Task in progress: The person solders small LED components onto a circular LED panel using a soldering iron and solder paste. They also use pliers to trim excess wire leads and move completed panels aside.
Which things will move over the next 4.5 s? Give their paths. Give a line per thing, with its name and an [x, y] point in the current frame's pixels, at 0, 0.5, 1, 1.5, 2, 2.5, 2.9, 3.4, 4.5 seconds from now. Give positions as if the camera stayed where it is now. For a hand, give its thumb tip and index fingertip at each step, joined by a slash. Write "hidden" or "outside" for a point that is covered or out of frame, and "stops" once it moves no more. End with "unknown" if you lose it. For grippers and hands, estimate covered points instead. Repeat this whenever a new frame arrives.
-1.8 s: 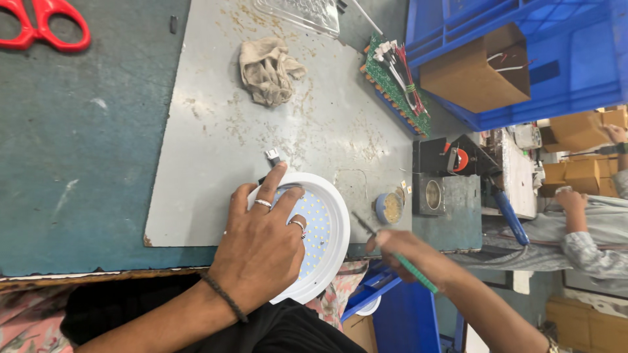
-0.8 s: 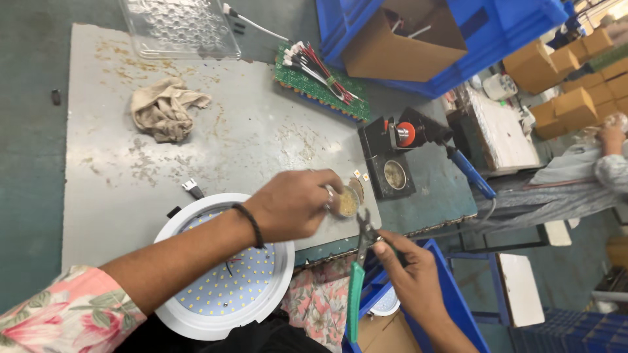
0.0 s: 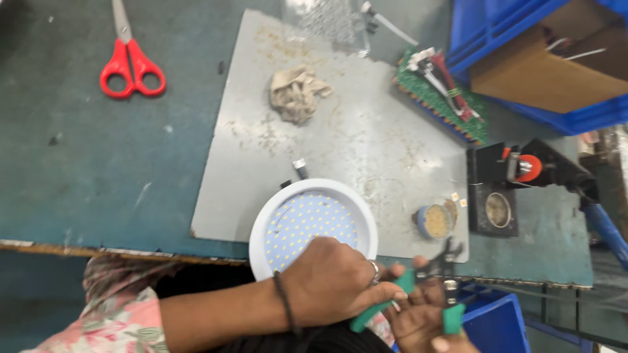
green-handled wire cutters: [430, 289] [390, 281] [376, 280] [376, 285] [374, 283] [375, 286] [375, 281] [398, 177] [334, 127]
round white LED panel: [313, 238] [320, 238] [319, 232] [320, 230] [320, 229] [320, 228] [324, 226] [322, 240] [327, 220]
left hand: [393, 288]/[365, 284] [317, 244]/[321, 240] [319, 245]/[313, 244] [319, 243]/[317, 239] [316, 240]/[315, 243] [316, 234]/[315, 234] [317, 235]/[314, 235] [313, 244]/[317, 238] [322, 217]/[319, 213]
right hand: [449, 325]/[423, 258] [400, 311]/[370, 274] [381, 312]/[359, 274] [378, 316]/[355, 269] [376, 311]/[354, 266] [373, 318]/[364, 272] [379, 311]/[377, 263] [380, 202]/[382, 137] [352, 250]/[373, 218]

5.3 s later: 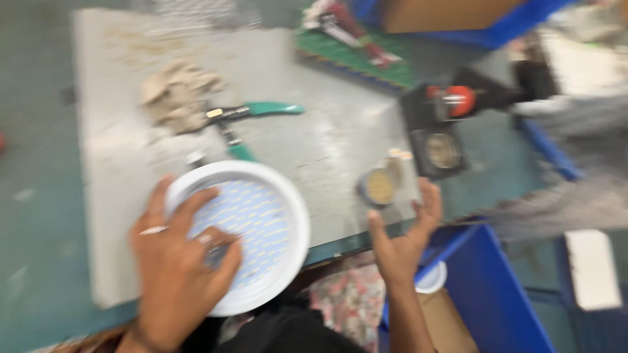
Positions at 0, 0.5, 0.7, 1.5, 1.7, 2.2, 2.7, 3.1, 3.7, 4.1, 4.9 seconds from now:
round white LED panel: [235, 237] [255, 243] [254, 238] [252, 235] [252, 235] [254, 234] [259, 230] [260, 228] [262, 223] [265, 218] [258, 233]
small blue tin of solder paste: [377, 187] [386, 198] [323, 233] [296, 237] [294, 237] [325, 230] [390, 197] [391, 187] stops
blue soldering iron: [528, 127] [528, 127] [528, 127] [528, 127] [528, 127] [528, 127] [528, 127] [528, 127] [528, 127] [503, 160] [447, 235]
left hand: [236, 243]/[230, 240] [255, 251]/[246, 245] [254, 251]/[244, 246] [252, 250]/[244, 239] [253, 249]/[244, 239] [252, 243]/[243, 238] [252, 239]/[244, 237] [250, 237]/[243, 235] [258, 228]/[251, 228] [258, 226]/[252, 222] [256, 231]/[249, 230]
right hand: [370, 214]/[424, 185] [356, 215]/[431, 174] [317, 259]/[369, 212] [292, 265]/[321, 211] [290, 264]/[319, 211] [315, 256]/[363, 208] [368, 215]/[447, 196] [371, 201]/[435, 176] [521, 153]/[540, 150] [549, 116]/[537, 117] [477, 226]/[460, 228]

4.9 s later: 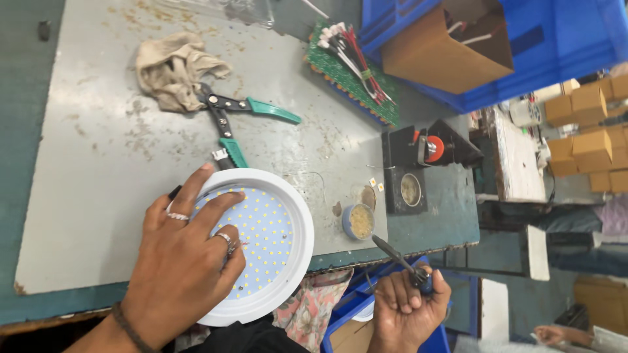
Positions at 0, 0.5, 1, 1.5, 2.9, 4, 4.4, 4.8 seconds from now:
blue soldering iron: [420, 278] [404, 278] [386, 263] [383, 258] [404, 263] [349, 295] [348, 297] [341, 297]
right hand: [440, 273]/[428, 273] [427, 276]/[418, 276] [402, 260]/[395, 261] [398, 253]/[392, 256] [424, 254]/[410, 253] [367, 282]/[361, 286] [367, 278]/[366, 284] [362, 273]/[357, 284]

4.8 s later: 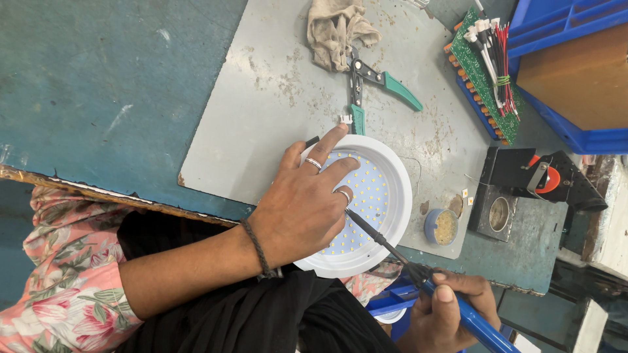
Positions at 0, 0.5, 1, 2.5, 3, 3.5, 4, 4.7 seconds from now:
blue soldering iron: [429, 286] [490, 297] [482, 263] [481, 257] [481, 257] [501, 275] [443, 287] [446, 282]
right hand: [442, 275]/[444, 282] [507, 299]/[494, 305] [495, 260]/[489, 262] [496, 255]/[489, 256] [497, 256]/[488, 256] [523, 274]/[513, 275] [461, 279]/[458, 283] [458, 277]/[449, 278]

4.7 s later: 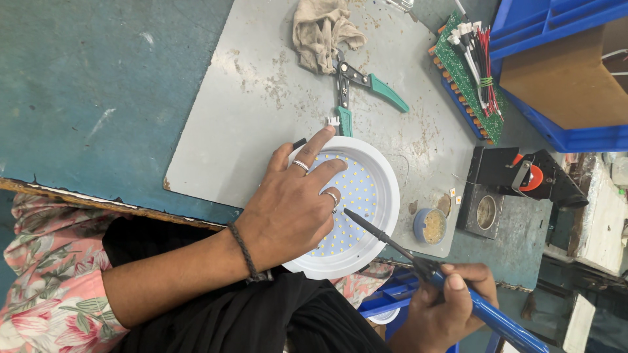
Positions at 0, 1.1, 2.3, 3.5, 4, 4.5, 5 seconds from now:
round white LED panel: [335, 207] [346, 210] [327, 206] [326, 199] [319, 192] [295, 178] [276, 167]
blue soldering iron: [440, 279] [475, 286] [402, 203] [400, 199] [387, 193] [399, 194] [437, 246]
left hand: [327, 213]/[326, 200] [302, 251]/[285, 217] [329, 231]/[342, 213] [333, 202]/[347, 192] [325, 215]/[326, 208] unknown
right hand: [451, 274]/[443, 275] [495, 303]/[487, 272] [366, 221]/[400, 205] [366, 218]/[399, 202] [358, 213]/[384, 195] [380, 213]/[401, 199] [406, 237]/[441, 238]

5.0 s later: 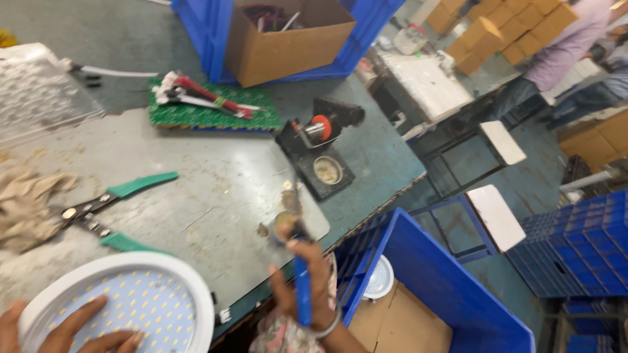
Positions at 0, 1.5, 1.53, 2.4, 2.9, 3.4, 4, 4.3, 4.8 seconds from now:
round white LED panel: [118, 324] outside outside outside outside outside [142, 348] [143, 349] outside
small blue tin of solder paste: [285, 227] [194, 341] [194, 341] [186, 345] [188, 346] [216, 313] [295, 221] [292, 226] [292, 226]
blue soldering iron: [300, 250] [225, 304] [223, 304] [213, 307] [213, 307] [244, 282] [324, 215] [329, 219] [327, 290]
left hand: [122, 343]/[117, 335] outside outside outside outside outside outside outside outside
right hand: [274, 266]/[293, 244] outside/[210, 329] outside/[207, 330] outside/[196, 330] outside/[197, 331] [218, 347]/[236, 298] [289, 242]/[316, 223] [297, 241]/[322, 230] [335, 290]/[337, 273]

